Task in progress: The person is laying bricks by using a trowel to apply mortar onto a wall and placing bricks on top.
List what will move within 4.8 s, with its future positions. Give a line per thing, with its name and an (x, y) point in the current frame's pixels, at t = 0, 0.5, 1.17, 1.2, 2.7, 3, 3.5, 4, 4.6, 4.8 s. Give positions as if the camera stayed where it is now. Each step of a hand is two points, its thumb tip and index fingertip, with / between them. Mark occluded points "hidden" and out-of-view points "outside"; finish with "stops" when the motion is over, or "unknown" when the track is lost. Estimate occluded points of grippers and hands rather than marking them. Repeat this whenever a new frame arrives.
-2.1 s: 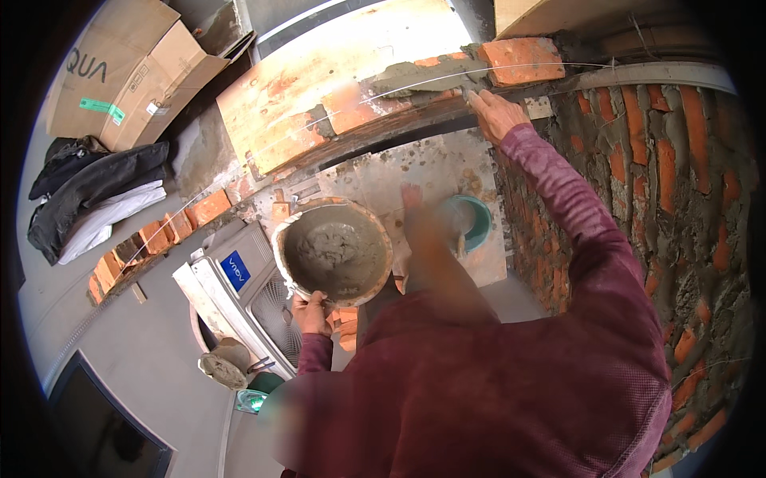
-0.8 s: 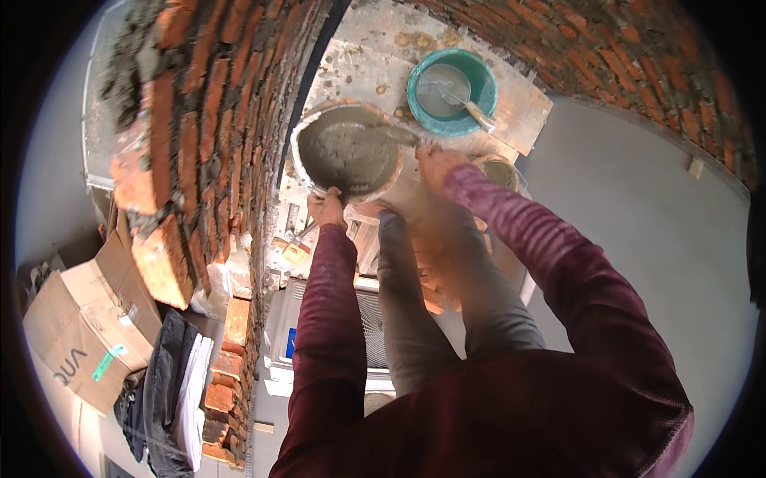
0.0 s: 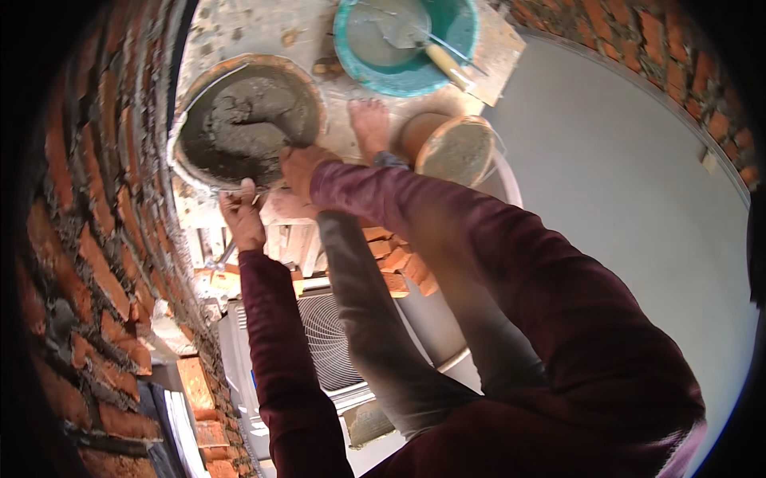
orange mortar bucket: (249, 123) (251, 107) (249, 113) (251, 110) (270, 128) (263, 134) (250, 128) (263, 129) (280, 118) (279, 110)
large trowel with orange handle: (266, 136) (286, 116) (287, 135) (288, 132) (315, 133) (312, 142) (276, 122) (287, 126) (274, 158) (274, 158)
left hand: (251, 182)/(246, 182) (250, 160)/(248, 169) (249, 165)/(248, 173) (250, 163)/(249, 169) (268, 170)/(270, 172) (260, 178)/(263, 183) (279, 175)/(275, 176) (288, 174)/(287, 172) (283, 172)/(276, 163) (272, 166)/(256, 160)
right hand: (295, 182)/(298, 156) (328, 134)/(314, 125) (339, 144)/(325, 121) (342, 140)/(329, 117) (369, 147)/(369, 142) (346, 164)/(341, 150) (345, 119)/(326, 95) (343, 125)/(346, 119) (317, 137)/(310, 145) (342, 124)/(326, 141)

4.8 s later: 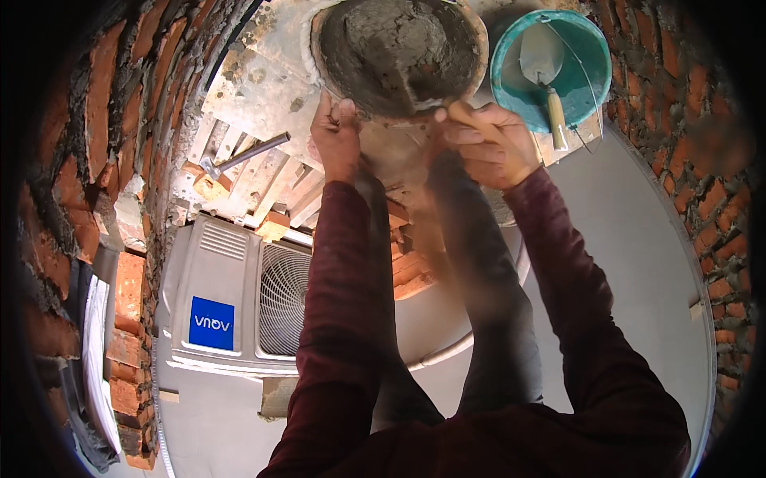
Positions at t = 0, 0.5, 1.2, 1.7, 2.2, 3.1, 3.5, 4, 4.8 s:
orange mortar bucket: (400, 55) (398, 50) (398, 50) (398, 50) (398, 50) (398, 50) (398, 50) (398, 50) (418, 73)
large trowel with orange handle: (416, 99) (445, 91) (445, 91) (445, 91) (445, 91) (445, 91) (445, 91) (445, 91) (489, 78)
teal water bucket: (551, 71) (551, 71) (590, 178) (545, 166) (536, 164) (531, 159) (542, 155) (583, 80) (581, 70)
small trowel with pale handle: (547, 86) (547, 86) (605, 194) (585, 167) (578, 158) (570, 150) (576, 149) (590, 89) (582, 78)
left hand: (348, 101)/(331, 86) (441, 205)/(426, 180) (518, 219)/(525, 209) (543, 272)/(543, 266) (533, 261)/(541, 259) (530, 259)/(542, 256) (530, 245)/(541, 240) (310, 58)/(285, 48) (349, 103)/(349, 113)
right hand: (476, 113)/(451, 117) (503, 123)/(524, 90) (602, 275)/(609, 283) (536, 313)/(552, 317) (525, 322)/(533, 318) (514, 320)/(522, 315) (569, 302)/(572, 297) (617, 132)/(623, 150) (501, 101)/(500, 80)

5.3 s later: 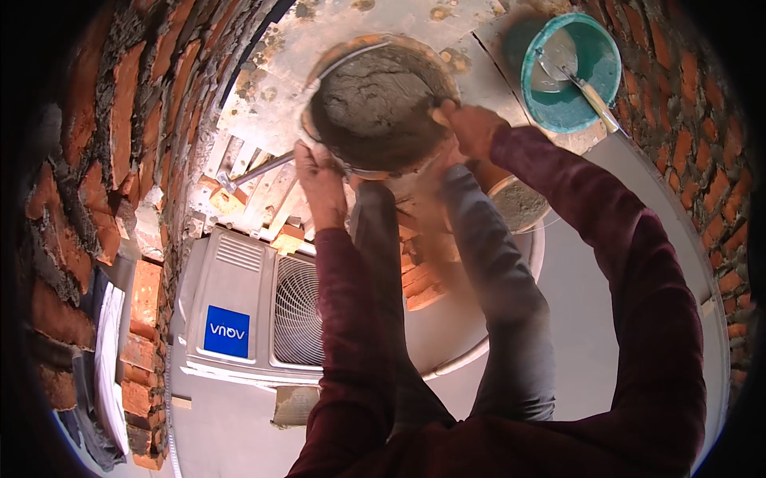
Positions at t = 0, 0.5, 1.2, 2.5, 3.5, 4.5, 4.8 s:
orange mortar bucket: (379, 106) (385, 106) (409, 92) (401, 108) (423, 55) (455, 62) (465, 61)
large trowel with orange handle: (425, 109) (405, 146) (457, 82) (446, 115) (453, 101) (491, 109) (478, 93)
left hand: (320, 143)/(325, 146) (320, 145)/(324, 138) (361, 123)/(363, 122) (342, 139)/(345, 130) (371, 104)/(369, 106) (405, 102)/(400, 90) (415, 94)/(411, 82)
right hand: (458, 138)/(454, 116) (423, 176)/(417, 172) (489, 110)/(472, 82) (485, 137)/(466, 125) (509, 135)/(494, 137) (519, 129)/(522, 123) (503, 130)/(492, 106)

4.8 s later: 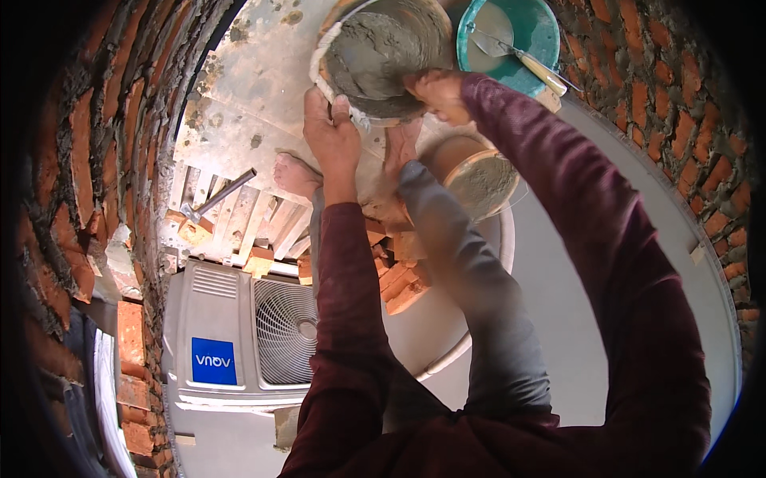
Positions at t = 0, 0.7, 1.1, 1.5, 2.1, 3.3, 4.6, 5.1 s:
orange mortar bucket: (384, 55) (337, 104) (322, 97) (333, 83) (339, 83) (337, 97) (337, 78) (349, 79)
large trowel with orange handle: (395, 81) (382, 119) (328, 115) (348, 89) (357, 84) (372, 77) (378, 93) (385, 76)
left hand: (340, 97)/(335, 86) (289, 140)/(285, 136) (277, 141)/(278, 147) (297, 131)/(295, 129) (311, 131)/(307, 125) (301, 135)/(299, 129) (320, 124)/(301, 106) (335, 125)/(324, 113)
right hand: (435, 114)/(422, 93) (401, 139)/(391, 125) (362, 117)/(345, 129) (413, 130)/(379, 106) (433, 115)/(398, 101) (404, 77)/(401, 73) (421, 113)/(414, 106) (430, 78)/(422, 72)

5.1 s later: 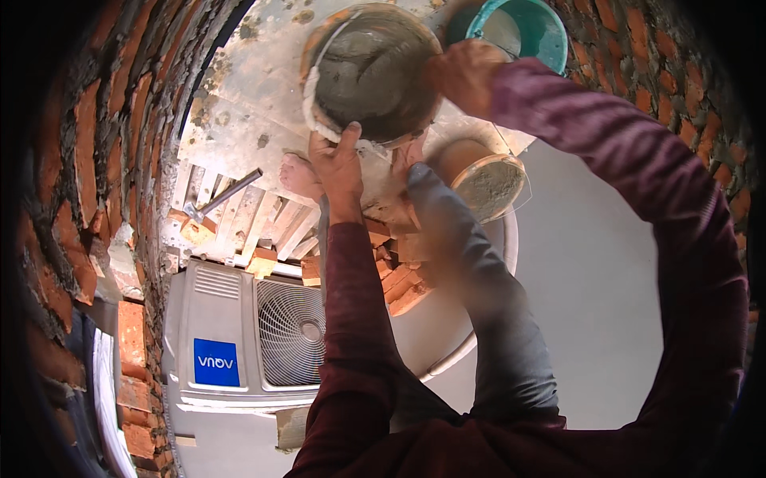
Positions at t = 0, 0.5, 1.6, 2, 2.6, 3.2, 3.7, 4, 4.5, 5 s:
orange mortar bucket: (373, 74) (386, 86) (379, 72) (376, 82) outside outside (245, 472) (276, 445) (272, 447) outside
large trowel with orange handle: (409, 74) (422, 105) (387, 75) (424, 51) (432, 415) outside hidden hidden hidden hidden
left hand: (356, 121)/(345, 107) (351, 116)/(339, 99) (351, 103)/(342, 90) (354, 149)/(344, 133) outside outside outside/(270, 477) (324, 466)/(308, 460) outside/(306, 466) outside
right hand: (455, 80)/(446, 73) (432, 126)/(430, 120) (445, 110)/(441, 108) (489, 94)/(480, 84) (504, 405)/(492, 390) outside unknown

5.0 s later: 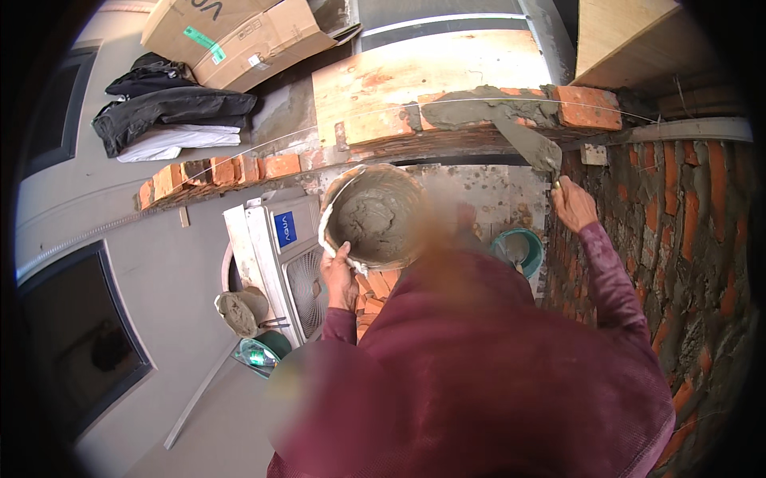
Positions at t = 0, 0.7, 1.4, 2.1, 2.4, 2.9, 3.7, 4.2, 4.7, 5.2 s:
orange mortar bucket: (373, 216) (391, 224) (400, 230) (389, 213) (377, 223) (361, 223) (332, 230) (322, 222) (329, 218) (325, 216)
large trowel with orange handle: (534, 148) (445, 216) (423, 250) (535, 117) (547, 105) (546, 139) (472, 127) (506, 128) (449, 139) (475, 116)
left hand: (349, 246)/(343, 235) (366, 241)/(365, 227) (372, 258)/(372, 234) (362, 248)/(354, 227) (349, 258)/(340, 240) (332, 260)/(331, 252) (299, 259)/(299, 249) (296, 251)/(293, 240) (303, 244)/(301, 231) (303, 248)/(299, 235)
right hand: (552, 190)/(558, 187) (469, 237)/(465, 225) (443, 268)/(445, 265) (577, 148)/(577, 142) (585, 138)/(583, 127) (549, 173)/(556, 180) (458, 151)/(450, 157) (508, 144)/(500, 158) (440, 158)/(444, 167) (499, 163)/(500, 154)

